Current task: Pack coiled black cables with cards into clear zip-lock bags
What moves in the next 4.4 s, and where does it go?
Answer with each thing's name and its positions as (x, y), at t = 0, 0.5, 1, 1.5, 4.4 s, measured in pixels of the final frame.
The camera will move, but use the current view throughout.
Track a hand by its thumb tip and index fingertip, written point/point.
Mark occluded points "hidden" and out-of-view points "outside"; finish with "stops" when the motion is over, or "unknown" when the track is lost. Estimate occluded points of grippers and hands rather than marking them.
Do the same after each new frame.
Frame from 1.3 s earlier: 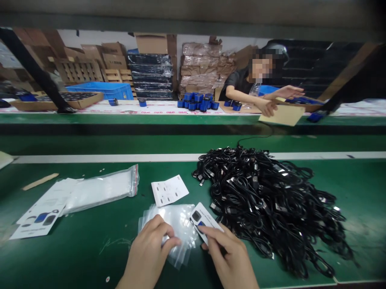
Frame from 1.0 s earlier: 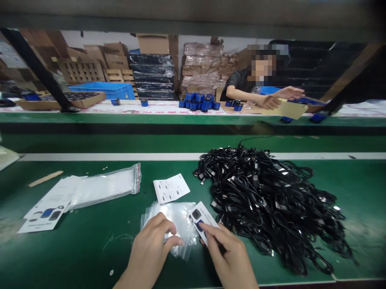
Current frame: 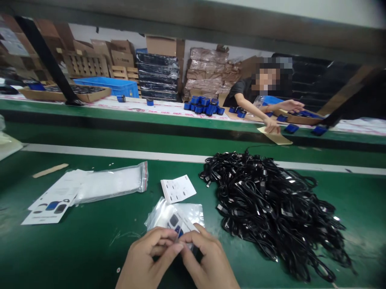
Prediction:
white printed product card: (182, 227) (178, 229) (173, 236) (174, 238) hidden
clear zip-lock bag: (168, 227) (172, 237) (177, 250) (177, 252) (181, 243)
left hand: (181, 243)/(178, 240) (179, 235)/(176, 251) (185, 256)/(181, 265) (183, 252)/(181, 267) (175, 236)/(170, 258)
right hand: (185, 244)/(178, 250) (179, 250)/(177, 245) (181, 249)/(171, 261) (181, 247)/(171, 265) unknown

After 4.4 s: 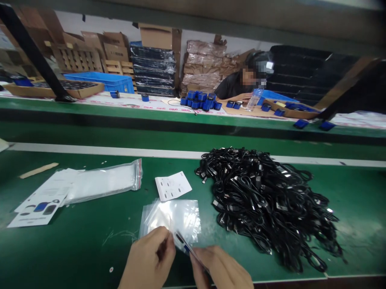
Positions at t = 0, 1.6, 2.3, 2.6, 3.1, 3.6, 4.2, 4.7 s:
white printed product card: hidden (156, 226) (159, 215) (160, 216) (162, 216) (163, 218) (160, 217) (160, 217)
clear zip-lock bag: (175, 241) (161, 229) (164, 221) (164, 222) (166, 223) (167, 225) (163, 225) (164, 226)
coiled black cable: hidden hidden (201, 237) (199, 239) (197, 240) (191, 239) (196, 246) (203, 246)
left hand: (169, 234)/(164, 256) (178, 236)/(173, 256) (178, 231)/(177, 246) (177, 236)/(179, 244) (176, 233)/(176, 248) (175, 245)/(180, 254) (172, 240)/(176, 247) (172, 239)/(176, 245)

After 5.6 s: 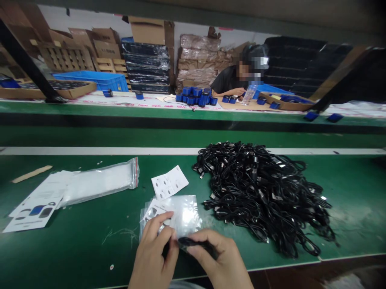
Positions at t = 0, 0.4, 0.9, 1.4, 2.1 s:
white printed product card: (156, 214) (158, 215) (162, 212) (165, 213) (163, 256)
clear zip-lock bag: (160, 223) (162, 223) (167, 222) (170, 225) (172, 258)
coiled black cable: (197, 246) (192, 242) (187, 242) (180, 234) (172, 257)
left hand: (170, 236)/(174, 243) (171, 237)/(177, 243) (170, 240)/(176, 248) (171, 245)/(178, 255) (179, 265)/(176, 243)
right hand: (189, 247)/(184, 241) (188, 239)/(182, 245) (190, 270)/(179, 242) (185, 251)/(184, 242) (183, 254)/(176, 257)

